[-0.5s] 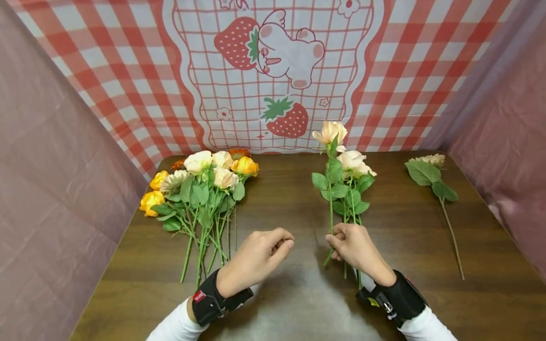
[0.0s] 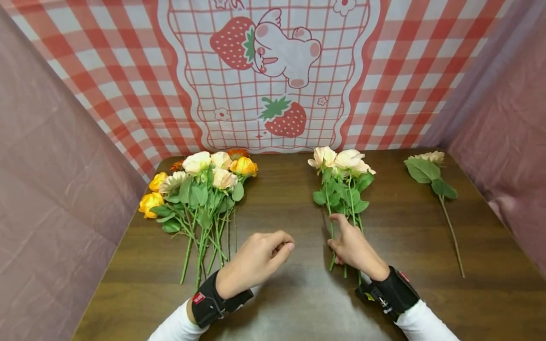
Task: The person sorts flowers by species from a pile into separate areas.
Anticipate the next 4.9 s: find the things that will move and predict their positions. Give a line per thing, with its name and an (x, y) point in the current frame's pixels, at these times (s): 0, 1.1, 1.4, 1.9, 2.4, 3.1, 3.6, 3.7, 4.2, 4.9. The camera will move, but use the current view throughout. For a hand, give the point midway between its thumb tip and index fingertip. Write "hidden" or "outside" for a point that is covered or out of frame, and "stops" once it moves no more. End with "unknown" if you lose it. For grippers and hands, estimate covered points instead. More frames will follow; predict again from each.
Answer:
peach rose: (212, 211) (212, 211) (212, 211) (212, 211) (212, 212) (218, 201) (262, 199) (270, 198) (297, 203) (299, 201)
left hand: (299, 245) (294, 254) (267, 253) (214, 247) (205, 251) (216, 242) (262, 242) (271, 244) (305, 251) (307, 251)
right hand: (333, 230) (332, 238) (332, 238) (324, 240) (324, 241) (323, 242) (318, 246) (315, 248) (304, 264) (302, 264)

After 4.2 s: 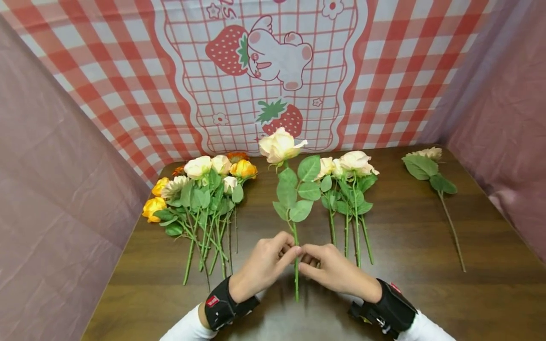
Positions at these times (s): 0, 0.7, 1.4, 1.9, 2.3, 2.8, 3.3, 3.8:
peach rose: (291, 201) (294, 199) (337, 185) (339, 192) stops
left hand: (302, 248) (304, 248) (297, 241) (296, 242) (294, 243) (269, 231) (217, 241) (211, 250)
right hand: (301, 261) (300, 262) (341, 232) (345, 237) (345, 235) (339, 229) (325, 235) (323, 237)

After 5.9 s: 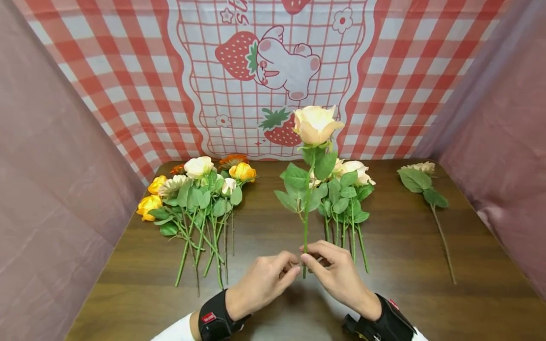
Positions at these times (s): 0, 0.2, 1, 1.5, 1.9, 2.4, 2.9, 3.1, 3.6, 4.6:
peach rose: (309, 185) (329, 181) (432, 188) (371, 191) (354, 198) stops
pale pink thin-stemmed rose: (218, 217) (218, 217) (218, 217) (218, 217) (218, 217) (218, 217) (219, 216) (222, 213) (229, 198) (299, 211)
left hand: (303, 266) (292, 262) (257, 253) (254, 251) (241, 246) (218, 243) (228, 247) (224, 243) (245, 241) (300, 271)
right hand: (307, 254) (326, 247) (425, 239) (377, 239) (363, 247) (362, 236) (371, 235) (370, 235) (333, 249) (302, 282)

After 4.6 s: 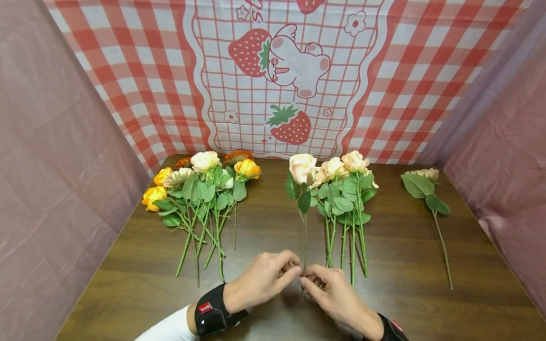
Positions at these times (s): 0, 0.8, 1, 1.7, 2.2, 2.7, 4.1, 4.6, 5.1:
pale pink thin-stemmed rose: (305, 208) (344, 197) stops
dark orange sunflower: (236, 192) (236, 192) (236, 192) (236, 192) (236, 192) (237, 190) (265, 165) (316, 182) (392, 173)
left hand: (304, 267) (269, 261) (265, 261) (239, 245) (239, 239) (235, 239) (267, 250) (296, 269) (277, 262)
right hand: (305, 278) (346, 239) (344, 242) (343, 242) (338, 251) (332, 257) (298, 255) (300, 258) (376, 239)

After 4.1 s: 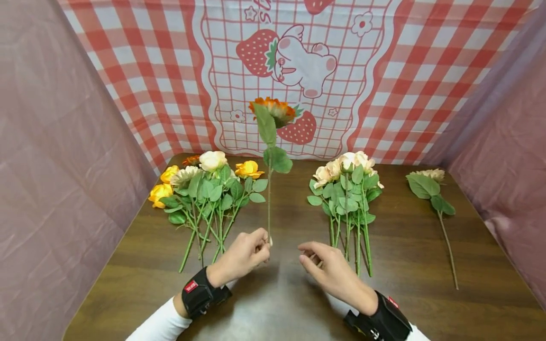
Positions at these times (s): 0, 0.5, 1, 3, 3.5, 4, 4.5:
dark orange sunflower: (271, 163) (323, 180) (398, 172) (437, 217) (433, 217) (444, 220) (445, 224)
left hand: (273, 248) (302, 267) (282, 259) (274, 259) (274, 260) (271, 256) (238, 230)
right hand: (303, 252) (305, 256) (381, 238) (459, 266) (445, 268) (453, 270) (445, 262)

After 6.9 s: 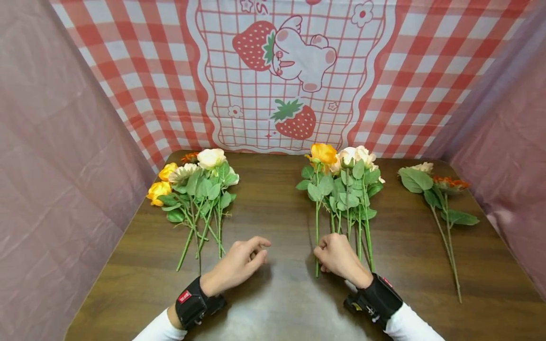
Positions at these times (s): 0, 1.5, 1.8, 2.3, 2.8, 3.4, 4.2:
large cream rose: (206, 193) (206, 194) (209, 191) (228, 178) (277, 182) (305, 189) (322, 201)
left hand: (275, 247) (211, 231) (215, 226) (236, 224) (281, 240) (297, 246) (282, 253)
right hand: (325, 253) (319, 252) (317, 252) (307, 251) (288, 261) (306, 260) (324, 253)

